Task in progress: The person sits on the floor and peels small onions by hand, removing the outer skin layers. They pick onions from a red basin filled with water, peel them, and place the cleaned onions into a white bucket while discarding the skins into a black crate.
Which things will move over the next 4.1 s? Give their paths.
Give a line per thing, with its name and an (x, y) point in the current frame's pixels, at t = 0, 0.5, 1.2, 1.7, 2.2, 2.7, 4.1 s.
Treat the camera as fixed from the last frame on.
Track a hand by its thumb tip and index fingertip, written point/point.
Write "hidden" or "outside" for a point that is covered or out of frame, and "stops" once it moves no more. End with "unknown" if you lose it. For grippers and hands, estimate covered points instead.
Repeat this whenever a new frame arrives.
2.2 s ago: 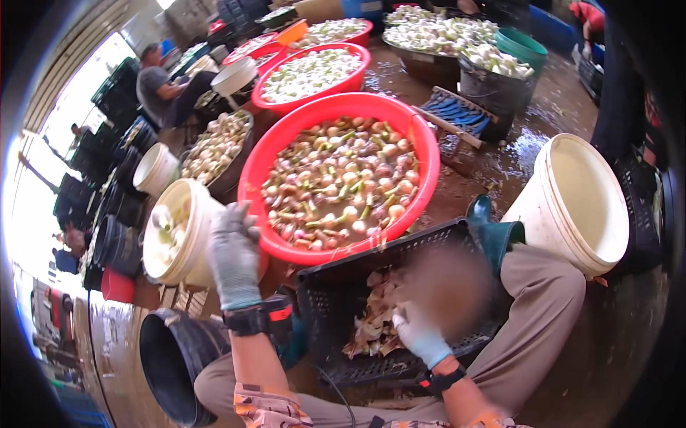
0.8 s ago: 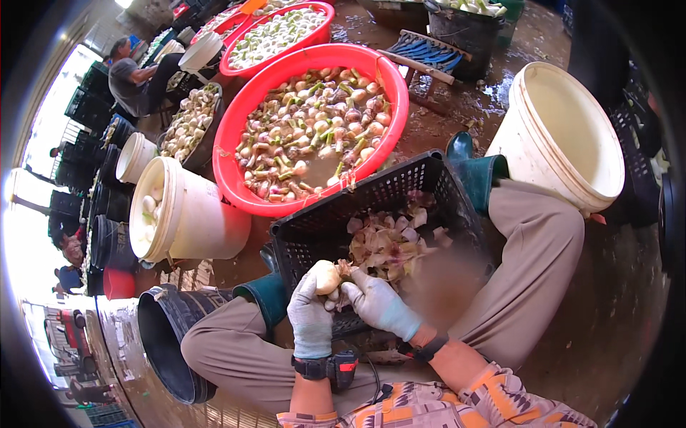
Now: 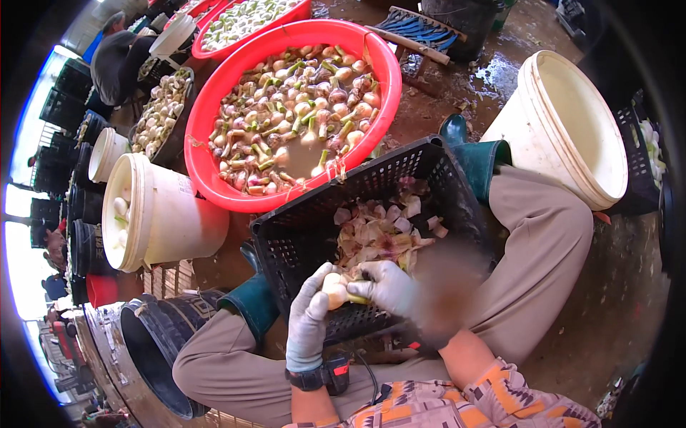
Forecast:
small onion with green stem: (336, 290) (336, 283) (342, 269) (345, 263) (333, 263) (90, 216) hidden
small paring knife: hidden hidden (371, 258) (411, 224) (369, 253) hidden hidden
left hand: (330, 293)/(331, 267) (335, 288)/(337, 274) (337, 278)/(332, 260) (326, 284)/(327, 270) (321, 287)/(325, 272) (113, 225)/(120, 206) (292, 286)/(310, 273)
right hand: (345, 287)/(349, 281) (362, 260)/(363, 258) (357, 266)/(357, 267) (381, 235)/(386, 236) (358, 255)/(359, 249) (352, 252)/(353, 256) (334, 300)/(333, 276)

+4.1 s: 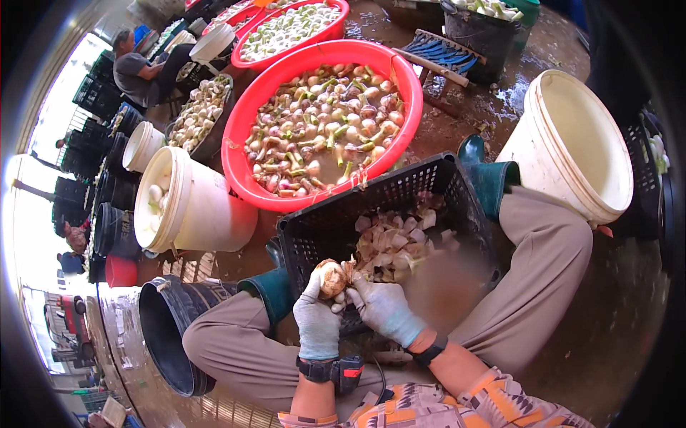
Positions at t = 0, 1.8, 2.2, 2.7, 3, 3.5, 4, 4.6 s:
small onion with green stem: (331, 278) (346, 271) (350, 269) (345, 266) (334, 265) (140, 306) hidden hidden
small paring knife: hidden (377, 265) (377, 270) (396, 251) hidden hidden hidden (376, 218)
left hand: (311, 276)/(329, 267) (338, 279)/(340, 258) (346, 280)/(338, 257) (343, 280)/(340, 268) (327, 279)/(336, 267) (139, 326)/(143, 288) (349, 166)/(354, 143) (310, 192)/(335, 204)
right hand: (347, 294)/(349, 272) (364, 271)/(365, 269) (368, 276)/(372, 273) (382, 255)/(378, 256) (396, 243)/(401, 245) (386, 246)/(388, 248) (395, 251)/(394, 248) (376, 247)/(381, 213)

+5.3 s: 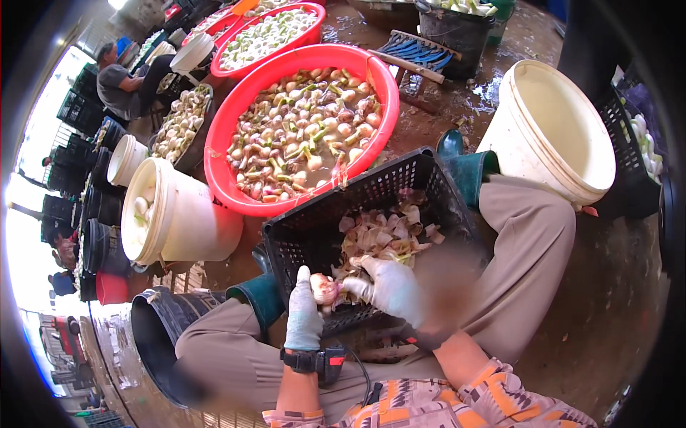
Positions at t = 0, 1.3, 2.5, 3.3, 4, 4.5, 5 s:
small onion with green stem: (324, 289) (333, 285) (344, 273) (335, 278) (333, 267) (331, 270) (336, 273)
small paring knife: hidden hidden hidden hidden hidden (343, 262) (359, 260)
left hand: (302, 266)/(326, 278) (318, 274)/(329, 265) (337, 274)/(339, 260) (320, 270)/(334, 258) (322, 269)/(322, 251) (330, 277)/(319, 260) (333, 280)/(328, 264)
right hand: (349, 278)/(353, 270) (373, 246)/(384, 220) (354, 281)/(357, 276) (368, 237)/(366, 233) (352, 275)/(357, 275) (347, 283)/(343, 255) (348, 275)/(357, 271)

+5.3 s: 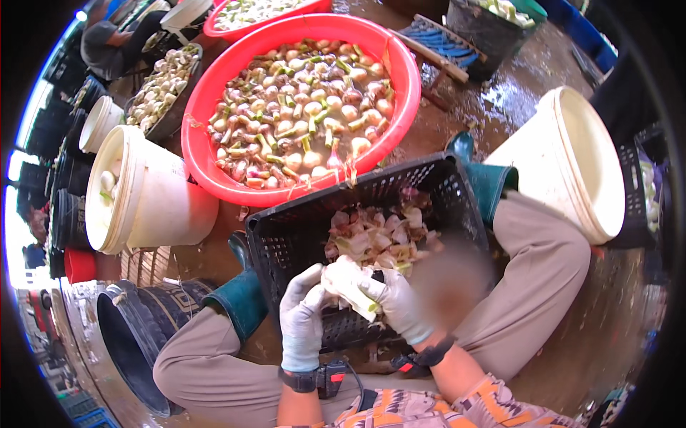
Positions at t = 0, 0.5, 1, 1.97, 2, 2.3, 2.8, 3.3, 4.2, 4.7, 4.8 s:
small onion with green stem: (341, 278) (346, 275) (347, 272) (68, 228) (75, 218) hidden hidden hidden hidden hidden hidden
small onion with green stem: hidden hidden hidden hidden hidden (362, 144) (328, 167) (329, 188) (328, 305) (330, 304) (337, 295)
small paring knife: (376, 277) (420, 242) (374, 275) (370, 266) (370, 266) (369, 263) (370, 256) (382, 219) hidden hidden hidden
left hand: (319, 290)/(318, 271) (341, 299)/(335, 273) (344, 296)/(348, 274) (101, 208)/(115, 189) (108, 191)/(124, 175) (327, 139)/(327, 133) (333, 183)/(328, 179) (306, 184)/(312, 171) (312, 290)/(322, 276) (334, 305)/(332, 287) (332, 297)/(332, 280)
right hand: (359, 279)/(354, 287) (408, 240)/(411, 245) (365, 276)/(368, 270) (365, 257)/(372, 262) (364, 256)/(371, 262) (371, 275)/(378, 272) (375, 265)/(377, 266) (379, 260)/(386, 215) (339, 310)/(339, 297) (345, 304)/(338, 299) (349, 292)/(342, 290)

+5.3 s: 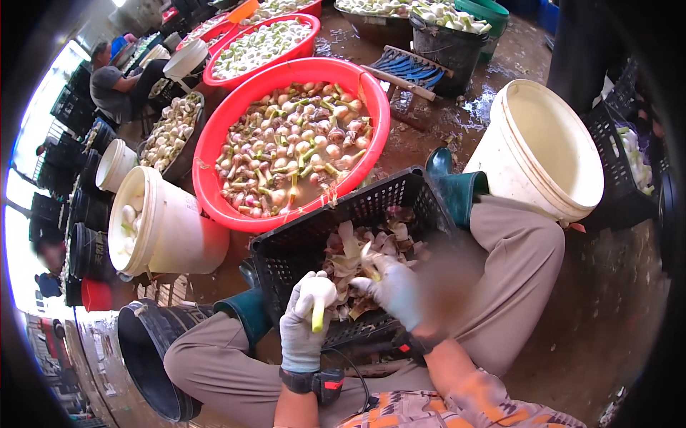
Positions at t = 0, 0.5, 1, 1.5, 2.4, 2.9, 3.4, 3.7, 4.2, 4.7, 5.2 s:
small onion with green stem: (318, 292) (334, 284) (330, 281) (331, 284) (127, 330) hidden hidden hidden hidden hidden hidden
small onion with green stem: hidden hidden hidden hidden hidden hidden hidden hidden hidden (342, 150) (337, 215)
dark plastic bucket: (161, 355) (161, 355) (161, 355) (161, 355) (161, 355) (161, 355) (177, 350) (174, 349) (158, 344) stops
small paring knife: (367, 255) (363, 274) (352, 273) (366, 274) (371, 271) (374, 270) (373, 276) (369, 275) (377, 263) (378, 242) (378, 218)
left hand: (308, 296)/(310, 274) (322, 290)/(324, 269) (333, 288)/(323, 270) (327, 292)/(328, 281) (132, 296)/(137, 270) (275, 140)/(275, 146) (128, 298)/(126, 302) (125, 305)/(122, 304) (305, 243)/(295, 220) (334, 151)/(337, 144) (316, 202)/(335, 199)
right hand: (356, 279)/(366, 256) (349, 283)/(345, 283) (351, 279)/(353, 276) (350, 280)/(351, 280) (360, 271)/(367, 273) (379, 281)/(377, 277) (374, 277)/(375, 274) (369, 277)/(373, 276) (377, 264)/(389, 270) (378, 252)/(380, 255) (372, 254)/(376, 226)

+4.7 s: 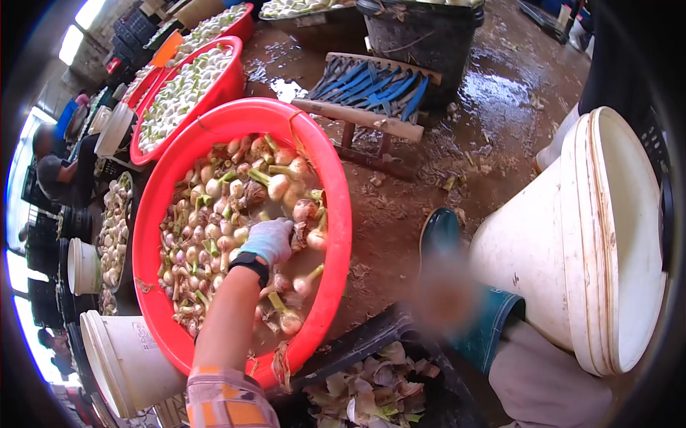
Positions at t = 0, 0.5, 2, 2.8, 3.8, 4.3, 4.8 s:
small onion with green stem: (297, 235) (290, 416) hidden outside outside outside (92, 409)
small paring knife: (356, 423) (348, 417) hidden hidden outside (405, 412) hidden
left hand: (285, 242)/(288, 227) (254, 412)/(282, 395) outside outside outside outside (113, 425)/(112, 413)
right hand: outside/(363, 426) outside/(348, 422) outside (384, 410)/(395, 396) outside (387, 420)/(386, 423) (371, 411)/(372, 408)

